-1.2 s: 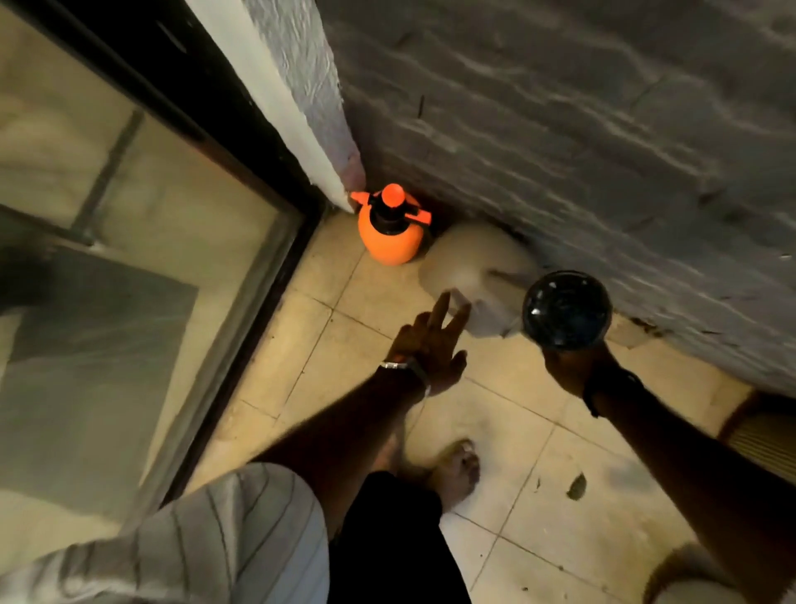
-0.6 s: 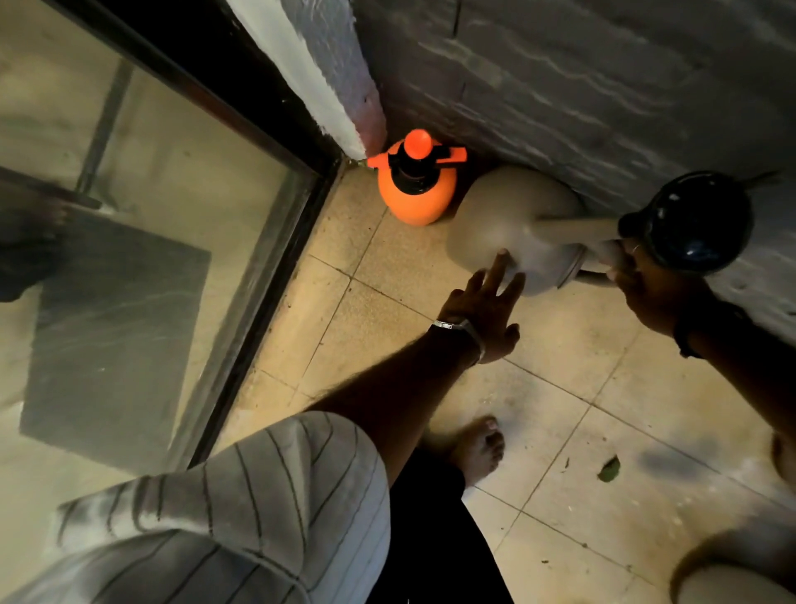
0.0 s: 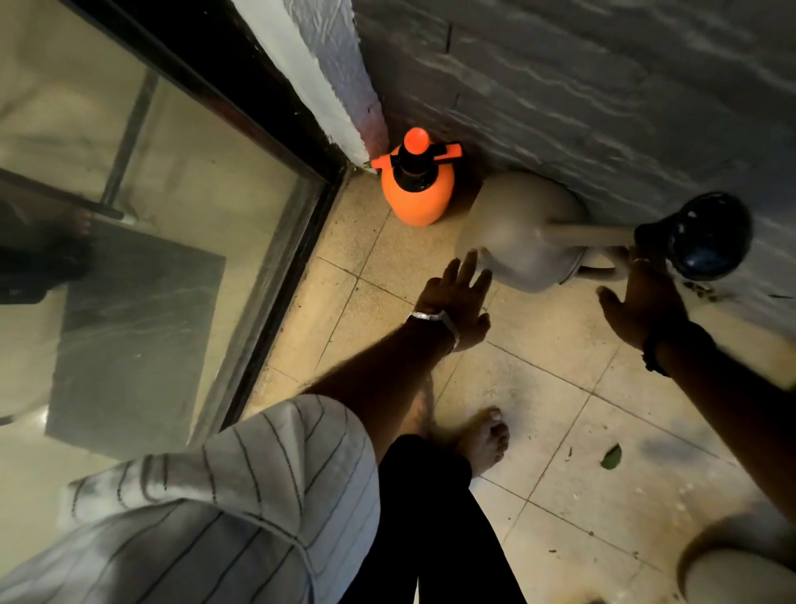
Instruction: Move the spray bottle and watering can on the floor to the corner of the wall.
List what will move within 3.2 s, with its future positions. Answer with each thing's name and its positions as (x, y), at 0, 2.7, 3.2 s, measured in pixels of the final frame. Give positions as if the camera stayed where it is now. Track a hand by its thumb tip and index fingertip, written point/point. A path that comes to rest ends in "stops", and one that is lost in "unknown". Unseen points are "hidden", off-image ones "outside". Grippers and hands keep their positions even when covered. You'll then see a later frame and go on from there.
grey watering can: (532, 232) (532, 247) (541, 252)
left hand: (485, 314)/(485, 263) (532, 232)/(536, 249) (519, 243)/(523, 269)
right hand: (603, 291)/(632, 256) (594, 294)/(600, 277) (586, 301)/(583, 296)

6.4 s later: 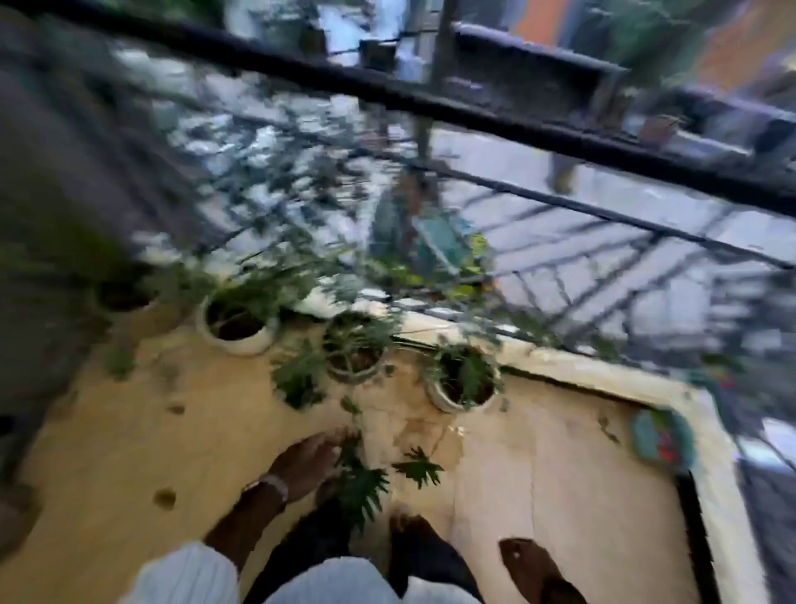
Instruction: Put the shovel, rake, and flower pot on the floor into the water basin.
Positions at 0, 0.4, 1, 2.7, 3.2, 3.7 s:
teal-handled shovel: hidden outside outside outside (643, 553) outside

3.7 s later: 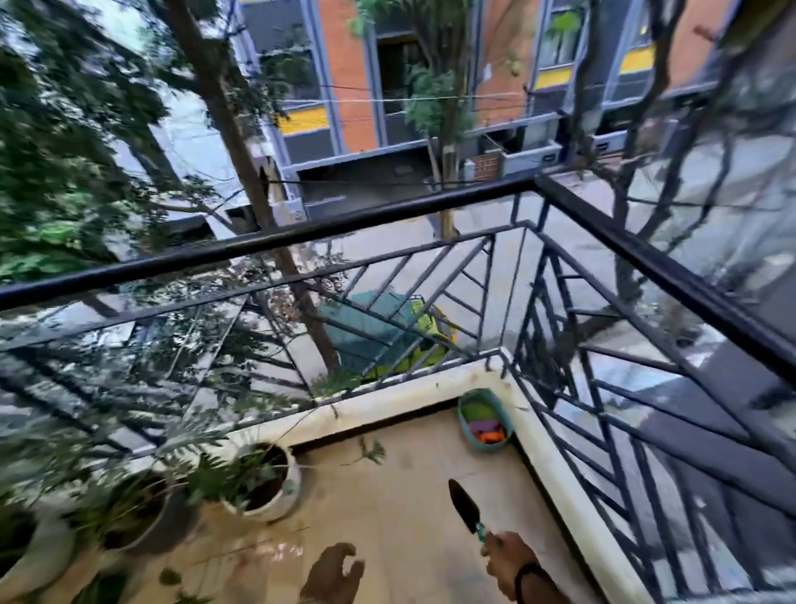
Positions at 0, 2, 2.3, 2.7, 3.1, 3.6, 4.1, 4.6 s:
teal-handled shovel: (471, 514) (500, 415) (503, 416) (503, 416) hidden hidden hidden hidden
left hand: (379, 552)/(374, 539) (455, 441)/(451, 435) unknown
right hand: (486, 533)/(488, 565) (509, 436)/(517, 429) unknown

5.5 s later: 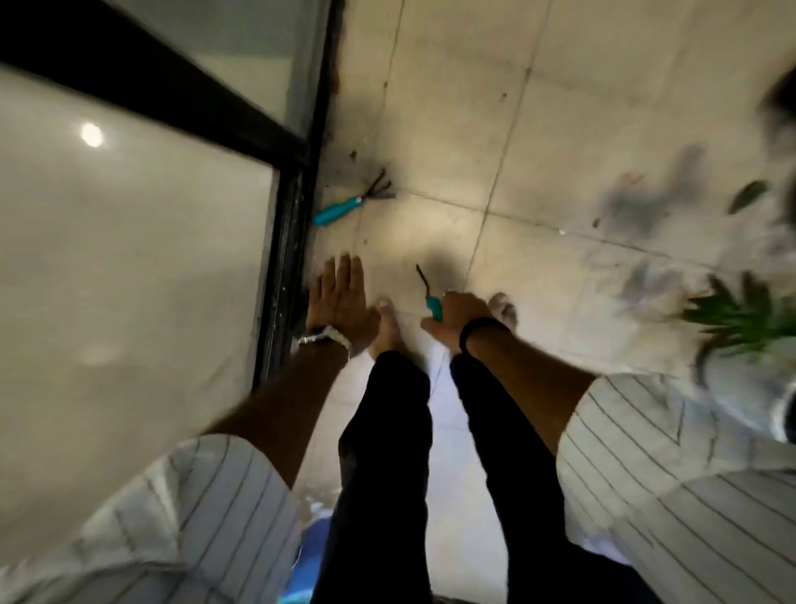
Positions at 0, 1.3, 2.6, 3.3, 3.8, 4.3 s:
teal-handled single-prong weeder: (430, 296) outside outside outside outside (549, 573)

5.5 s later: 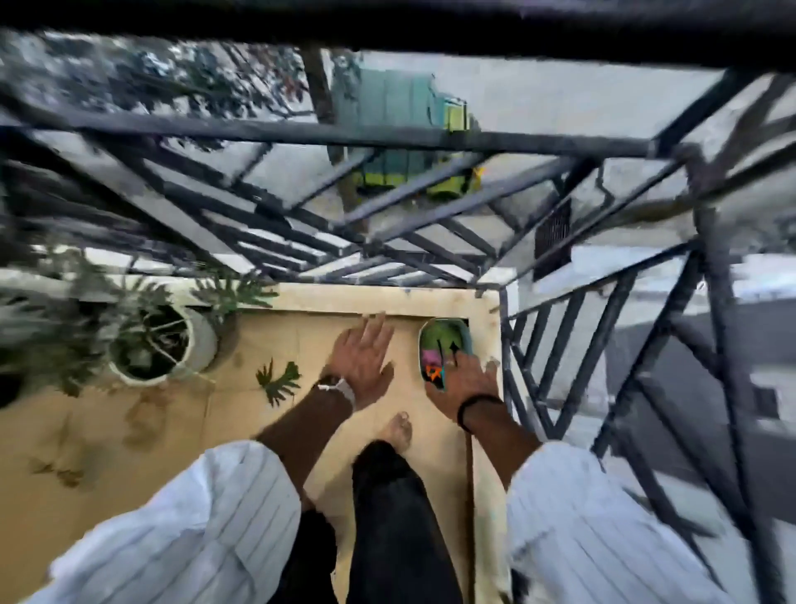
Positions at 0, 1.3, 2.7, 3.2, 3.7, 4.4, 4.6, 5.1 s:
left hand: (387, 360)/(382, 315) outside outside outside outside outside outside outside
right hand: (425, 383)/(445, 354) outside outside outside outside outside outside outside

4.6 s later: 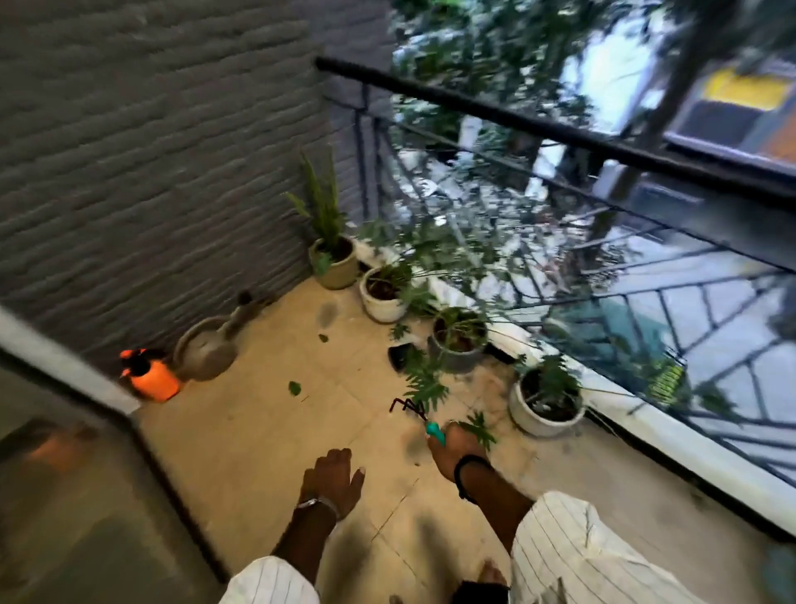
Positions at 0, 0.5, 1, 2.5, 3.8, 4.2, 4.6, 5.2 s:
teal-handled three-prong rake: (423, 421) (756, 478) outside outside hidden hidden hidden hidden
left hand: (372, 464)/(359, 446) (637, 456)/(622, 420) outside (764, 569)/(768, 549) (736, 504)/(689, 478) (567, 562)/(519, 524) (457, 576)/(408, 553) (325, 458)/(285, 446)
right hand: (438, 433)/(451, 439) (740, 483)/(744, 495) outside outside (781, 491)/(767, 462) (649, 518)/(632, 475) (524, 512)/(502, 467) (388, 398)/(380, 370)

